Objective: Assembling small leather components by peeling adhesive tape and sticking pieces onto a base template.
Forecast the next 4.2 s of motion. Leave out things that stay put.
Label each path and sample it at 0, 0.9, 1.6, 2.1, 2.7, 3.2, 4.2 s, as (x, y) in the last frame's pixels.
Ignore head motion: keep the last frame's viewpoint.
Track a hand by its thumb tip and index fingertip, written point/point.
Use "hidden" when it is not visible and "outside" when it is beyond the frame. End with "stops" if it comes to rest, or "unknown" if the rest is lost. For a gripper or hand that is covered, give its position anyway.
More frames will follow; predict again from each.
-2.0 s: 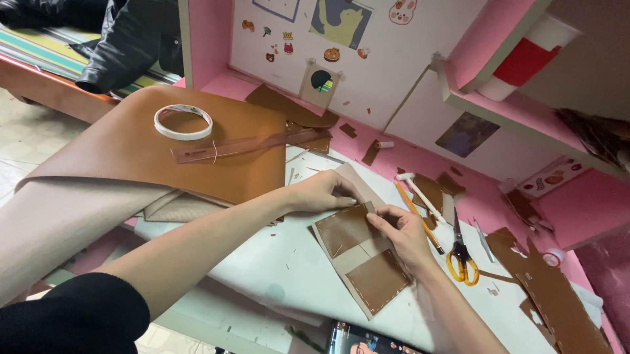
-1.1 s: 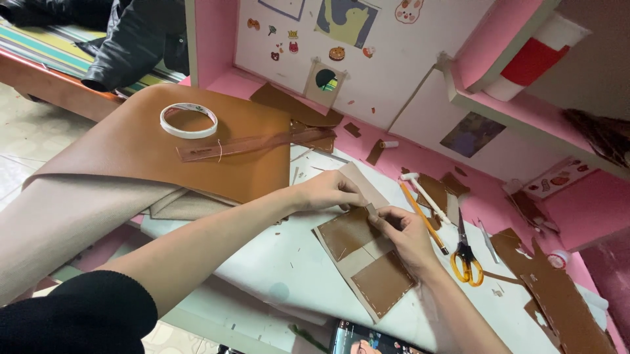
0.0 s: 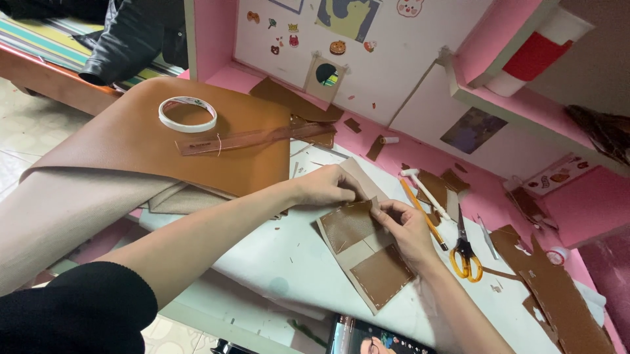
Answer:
left hand: (351, 199)/(363, 201) (353, 205)/(364, 202) (361, 201)/(362, 202) (360, 200)/(362, 202) (363, 181)/(363, 190) (359, 194)/(362, 198) (366, 211)/(371, 197)

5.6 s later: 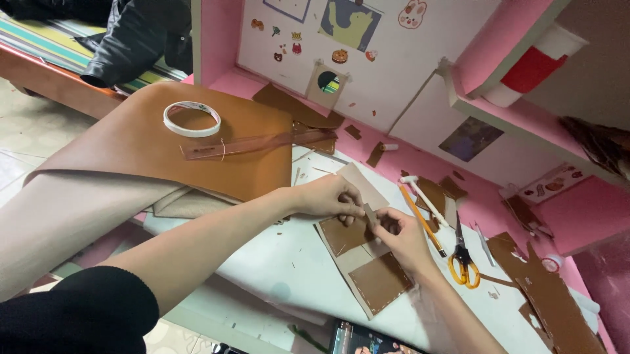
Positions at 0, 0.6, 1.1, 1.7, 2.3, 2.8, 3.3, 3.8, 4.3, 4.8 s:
beige leather panel with two brown pockets: (362, 258) (358, 256) (360, 253) (362, 246) stops
left hand: (360, 216)/(357, 219) (365, 194)/(362, 199) (363, 194)/(371, 196) (358, 208)/(362, 203) (356, 201)/(358, 198) (360, 207)/(359, 202) (359, 211)/(361, 209) (366, 210)/(363, 212) (367, 216)/(363, 213) (365, 216)/(361, 213)

